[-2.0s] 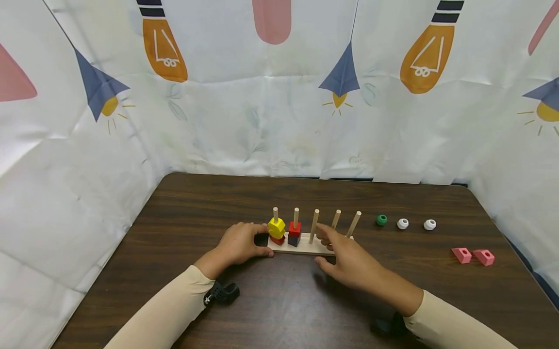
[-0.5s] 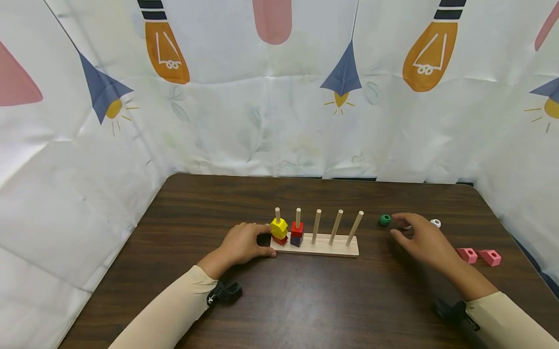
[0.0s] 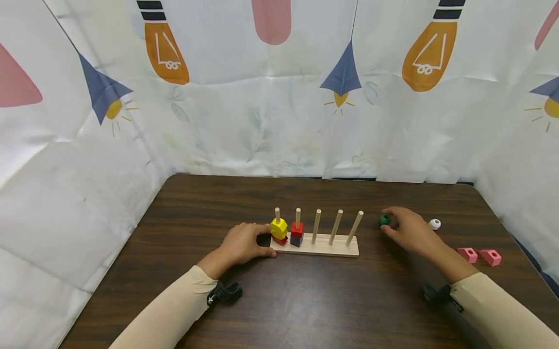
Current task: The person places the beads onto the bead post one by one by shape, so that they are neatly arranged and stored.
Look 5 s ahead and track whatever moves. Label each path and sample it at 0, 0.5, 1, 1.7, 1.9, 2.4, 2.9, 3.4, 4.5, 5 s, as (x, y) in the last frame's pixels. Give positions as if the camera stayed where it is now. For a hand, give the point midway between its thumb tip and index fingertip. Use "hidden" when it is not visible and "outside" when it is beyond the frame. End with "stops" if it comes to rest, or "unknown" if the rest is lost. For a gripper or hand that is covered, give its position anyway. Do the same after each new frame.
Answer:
green round bead: (384, 221) (383, 220) (380, 205) (362, 195) (356, 195) (340, 199) (326, 205) (320, 205) (317, 218) (315, 229)
right hand: (376, 221) (376, 220) (372, 208) (355, 200) (348, 200) (332, 203) (317, 209) (311, 209) (315, 209) (314, 219)

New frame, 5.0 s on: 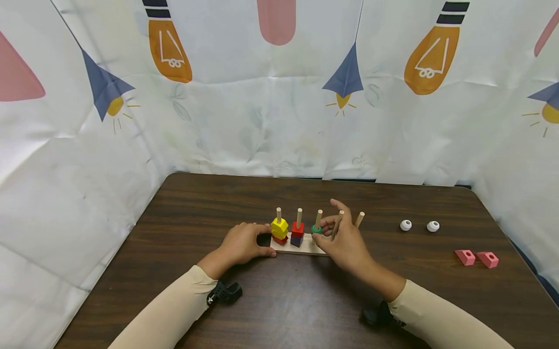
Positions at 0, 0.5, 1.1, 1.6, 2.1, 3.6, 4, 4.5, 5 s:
white round bead: (405, 225) (405, 225) (405, 225) (405, 225) (405, 225) (405, 225) (403, 224) (395, 214) (386, 207)
right hand: (315, 220) (313, 226) (312, 230) (319, 236) (340, 256) (400, 224) (397, 224) (390, 217) (379, 209)

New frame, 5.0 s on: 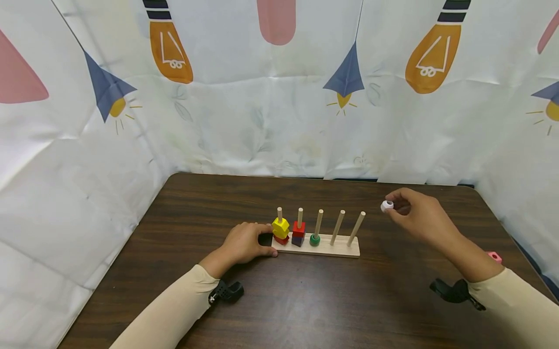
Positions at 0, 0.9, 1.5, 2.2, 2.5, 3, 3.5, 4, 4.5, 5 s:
white round bead: (387, 207) (371, 203) (360, 205) (346, 205) (339, 206) (327, 207) (320, 210) (319, 216) (317, 227) (316, 234)
right hand: (381, 209) (364, 207) (353, 208) (339, 209) (332, 209) (320, 210) (310, 212) (313, 212) (318, 215) (314, 225)

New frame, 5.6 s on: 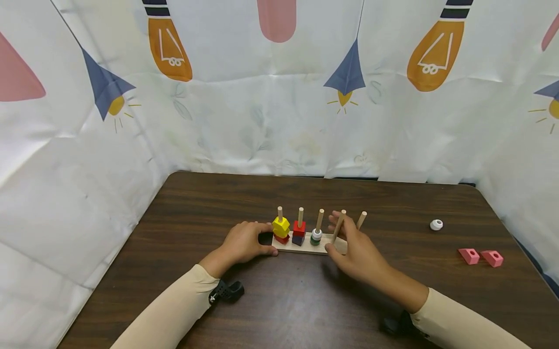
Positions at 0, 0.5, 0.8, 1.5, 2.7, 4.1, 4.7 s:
white round bead: (436, 225) (436, 225) (436, 225) (436, 225) (422, 225) (395, 211) (383, 208)
right hand: (322, 231) (343, 248) (369, 242) (416, 219) (417, 224) (387, 213) (375, 210)

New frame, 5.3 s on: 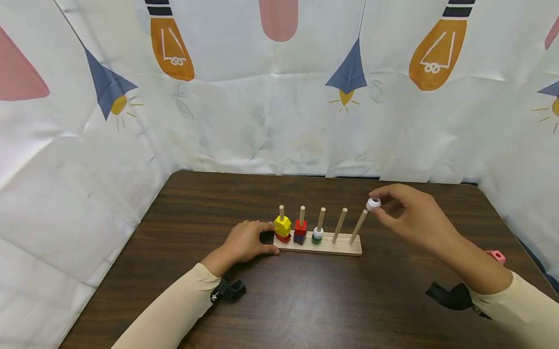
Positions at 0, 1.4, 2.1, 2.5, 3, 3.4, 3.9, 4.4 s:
white round bead: (374, 205) (349, 204) (337, 204) (331, 205) (323, 208) (322, 214) (320, 223) (319, 227)
right hand: (366, 207) (341, 208) (329, 208) (322, 208) (313, 210) (313, 215) (321, 210) (320, 217)

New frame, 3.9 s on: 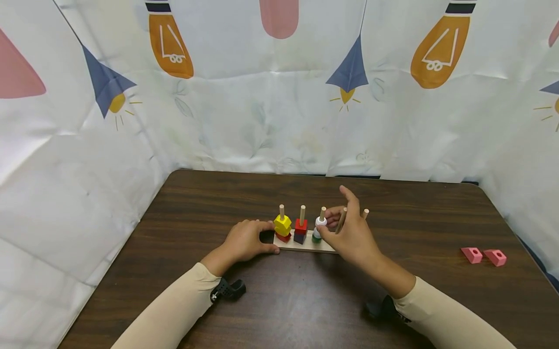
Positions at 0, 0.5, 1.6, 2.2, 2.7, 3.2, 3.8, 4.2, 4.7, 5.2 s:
pink triangular bead: (473, 255) (473, 255) (473, 255) (473, 255) (473, 255) (464, 250) (452, 247) (420, 237) (397, 222) (394, 207)
right hand: (322, 209) (320, 216) (364, 252) (426, 246) (464, 246) (456, 247) (447, 247) (415, 239) (393, 225) (389, 211)

